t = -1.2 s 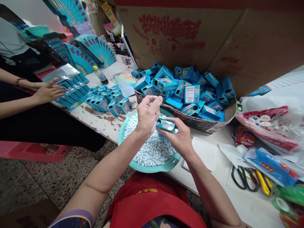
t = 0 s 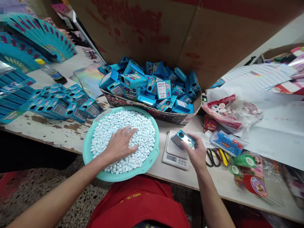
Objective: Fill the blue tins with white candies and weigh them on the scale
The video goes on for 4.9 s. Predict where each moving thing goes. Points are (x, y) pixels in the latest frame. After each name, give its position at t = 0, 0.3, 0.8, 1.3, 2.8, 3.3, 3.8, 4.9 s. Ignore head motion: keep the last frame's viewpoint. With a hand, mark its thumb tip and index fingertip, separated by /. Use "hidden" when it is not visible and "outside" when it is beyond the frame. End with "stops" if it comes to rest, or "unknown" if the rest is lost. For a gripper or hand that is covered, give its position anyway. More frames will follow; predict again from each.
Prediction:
blue candy tin: (179, 91) (179, 91) (178, 95) (145, 133) (135, 131) (149, 130) (145, 134) (132, 131)
handful of white candies: hidden hidden (115, 129) (116, 121) (120, 121) (119, 125) (118, 129) (120, 122)
left hand: (136, 144)/(136, 130) (130, 134)/(132, 127) (119, 118)/(120, 119) (116, 105)/(117, 111) (120, 102)/(123, 108) (140, 132)/(137, 127) (125, 116)/(122, 123) (122, 101)/(120, 110)
right hand: (183, 140)/(190, 134) (163, 103)/(174, 99) (191, 83)/(189, 86) (139, 134)/(147, 121) (130, 134)/(137, 123) (145, 133)/(153, 121) (141, 137)/(148, 125) (126, 135)/(133, 124)

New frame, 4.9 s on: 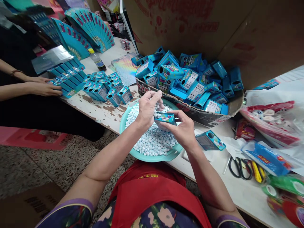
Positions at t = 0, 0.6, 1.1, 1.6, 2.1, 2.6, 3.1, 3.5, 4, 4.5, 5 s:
blue candy tin: (164, 120) (166, 119) (166, 119) (167, 119) (191, 128) (229, 150) (177, 127) (164, 120) (222, 148) (236, 184) (246, 184)
handful of white candies: (158, 109) (158, 113) hidden hidden hidden hidden (148, 111) (156, 109) (154, 114) (153, 117) (155, 117)
left hand: (164, 89)/(159, 98) (167, 90)/(161, 95) (167, 89)/(161, 96) (166, 85)/(159, 93) (159, 109)/(156, 111) (160, 127)/(158, 126) (152, 91)/(151, 103) (159, 86)/(155, 102) (156, 111)/(154, 113) (157, 113)/(158, 114) (172, 120)/(169, 119)
right hand: (160, 122)/(166, 114) (160, 122)/(167, 112) (160, 122)/(167, 113) (164, 123)/(171, 113) (188, 132)/(198, 121) (226, 153)/(241, 145) (172, 129)/(181, 118) (159, 124)/(165, 115) (218, 153)/(232, 145) (234, 184)/(248, 189) (227, 160)/(240, 158)

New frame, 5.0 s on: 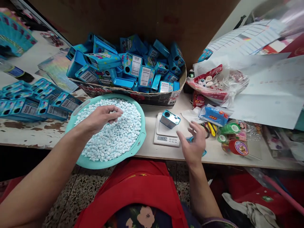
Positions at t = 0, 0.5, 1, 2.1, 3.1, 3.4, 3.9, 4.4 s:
blue candy tin: (170, 119) (168, 120) (168, 120) (156, 121) (173, 120) (173, 120) (174, 121) (163, 106)
left hand: (123, 115)/(121, 115) (127, 117)/(125, 116) (108, 98)/(108, 109) (84, 101)/(91, 110) (118, 117)/(118, 121) (151, 113)/(153, 111) (167, 120)/(170, 114) (151, 110)/(153, 109)
right hand: (181, 133)/(190, 126) (172, 113)/(171, 113) (160, 121)/(168, 115) (149, 123)/(156, 114) (205, 139)/(208, 136) (206, 140)/(209, 137) (209, 142)/(212, 139) (196, 145)/(203, 141)

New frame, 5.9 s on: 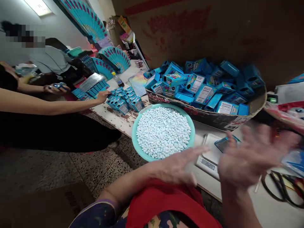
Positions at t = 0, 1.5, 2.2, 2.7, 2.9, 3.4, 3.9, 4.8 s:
blue candy tin: (227, 143) (227, 143) (227, 143) (227, 143) (227, 143) (227, 146) (225, 146) (123, 101)
left hand: (198, 182)/(210, 148) (163, 138)/(163, 134) (165, 124)/(163, 126) (172, 127)/(169, 127) (183, 127)/(181, 127) (234, 142)/(229, 142) (230, 143)/(227, 141) (127, 100)/(121, 104)
right hand: (246, 147)/(254, 120) (244, 190)/(263, 193) (240, 186)/(258, 190) (239, 185)/(258, 189) (238, 185)/(259, 189) (240, 186)/(259, 189) (241, 186)/(260, 188) (183, 99)/(186, 92)

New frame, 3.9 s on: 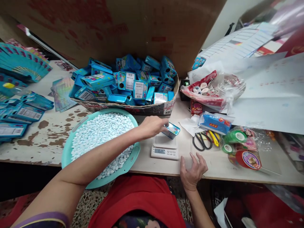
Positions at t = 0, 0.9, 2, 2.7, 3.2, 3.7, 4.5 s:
blue candy tin: (170, 130) (41, 127) stops
blue candy tin: (119, 99) (117, 99) (153, 127) (116, 136) (108, 130) stops
handful of white candies: hidden hidden hidden (87, 128) (87, 124) (87, 120) (84, 123)
left hand: (166, 128)/(166, 127) (44, 122)/(31, 132) (115, 133)/(111, 130) (82, 113)/(87, 119) (80, 107)/(84, 112) (87, 106)/(85, 105) (84, 100)/(86, 106)
right hand: (183, 156)/(191, 152) (114, 102)/(118, 93) (147, 133)/(154, 123) (104, 140)/(114, 128) (99, 137)/(105, 127) (95, 135)/(106, 125) (96, 133)/(102, 123)

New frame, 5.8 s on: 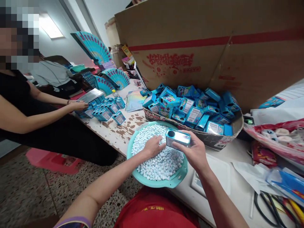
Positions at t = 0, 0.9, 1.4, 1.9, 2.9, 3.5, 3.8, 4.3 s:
blue candy tin: (178, 139) (177, 144) (168, 148) (164, 149) (163, 139) (167, 141) (172, 141) (221, 165)
left hand: (164, 145)/(163, 143) (150, 130)/(151, 133) (146, 124)/(148, 128) (160, 121)/(159, 124) (162, 117)/(159, 121) (169, 118)/(163, 125) (172, 122)/(167, 127) (164, 157)/(164, 145)
right hand: (172, 143)/(177, 133) (172, 144)/(182, 135) (159, 148)/(170, 138) (153, 147)/(164, 137) (157, 143)/(161, 134) (161, 144)/(164, 135) (165, 147)/(169, 136) (215, 163)/(223, 159)

